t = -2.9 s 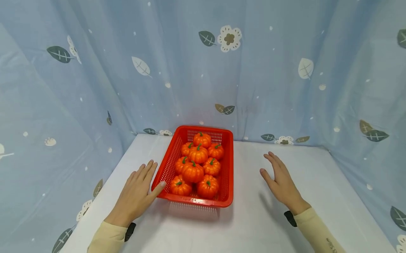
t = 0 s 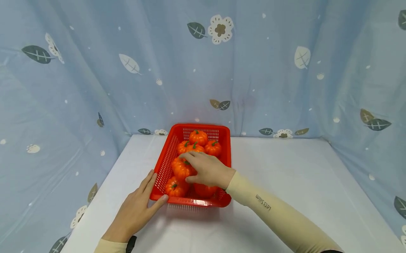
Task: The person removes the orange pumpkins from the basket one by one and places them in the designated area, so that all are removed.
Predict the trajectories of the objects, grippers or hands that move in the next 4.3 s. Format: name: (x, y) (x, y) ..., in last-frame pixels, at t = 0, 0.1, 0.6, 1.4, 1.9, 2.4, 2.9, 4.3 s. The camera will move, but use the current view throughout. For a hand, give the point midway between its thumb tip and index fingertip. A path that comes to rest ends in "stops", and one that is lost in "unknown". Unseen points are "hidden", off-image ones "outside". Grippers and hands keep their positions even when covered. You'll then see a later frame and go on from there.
small orange pumpkin: (185, 169) (187, 164) (219, 139) (249, 145) (250, 147) stops
right hand: (181, 170) (185, 166) (218, 140) (246, 146) (249, 148) (248, 150) (248, 148) (193, 142)

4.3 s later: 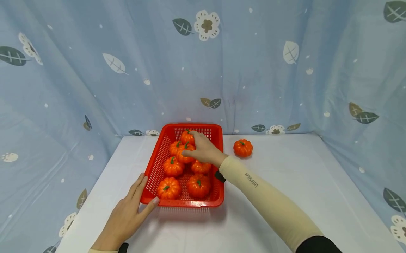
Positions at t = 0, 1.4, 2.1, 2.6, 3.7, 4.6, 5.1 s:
small orange pumpkin: (185, 153) (181, 148) (204, 135) (228, 132) (263, 143) (263, 149) (263, 150)
right hand: (184, 143) (177, 145) (200, 134) (227, 133) (263, 142) (264, 149) (264, 150)

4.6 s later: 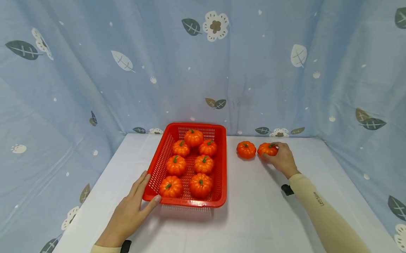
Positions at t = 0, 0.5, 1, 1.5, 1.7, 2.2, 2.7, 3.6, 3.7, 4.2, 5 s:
right hand: (268, 151) (267, 152) (267, 152) (268, 152) (268, 152) (268, 152) (266, 145) (215, 127) (210, 124) (202, 121) (192, 130)

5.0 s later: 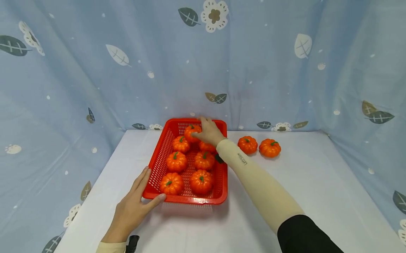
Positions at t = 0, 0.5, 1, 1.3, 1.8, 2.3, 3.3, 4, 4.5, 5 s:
small orange pumpkin: (193, 134) (192, 133) (192, 132) (190, 127) (208, 128) (240, 135) (293, 142) (295, 149) (293, 150) (292, 150)
right hand: (192, 127) (188, 130) (187, 130) (186, 125) (204, 127) (240, 136) (294, 141) (297, 146) (295, 148) (294, 149)

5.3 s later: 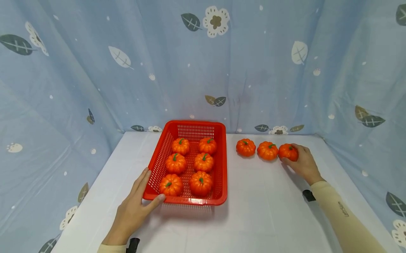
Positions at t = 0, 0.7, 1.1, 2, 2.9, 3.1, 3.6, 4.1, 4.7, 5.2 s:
small orange pumpkin: (201, 183) (201, 183) (201, 183) (201, 183) (199, 184) (199, 185) (198, 186) (196, 183) (200, 170) (230, 148)
right hand: (289, 153) (289, 145) (257, 144) (202, 178) (195, 188) (195, 189) (194, 190) (191, 186) (197, 174) (229, 152)

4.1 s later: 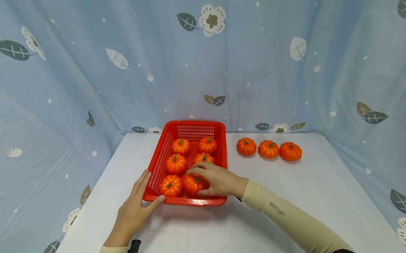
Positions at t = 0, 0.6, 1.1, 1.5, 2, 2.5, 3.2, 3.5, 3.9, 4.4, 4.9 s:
small orange pumpkin: (195, 183) (198, 171) (228, 149) (264, 139) (306, 136) (315, 146) (311, 153) stops
right hand: (190, 186) (196, 175) (228, 152) (264, 141) (305, 136) (316, 143) (315, 150) (315, 149) (316, 147) (305, 136) (258, 151)

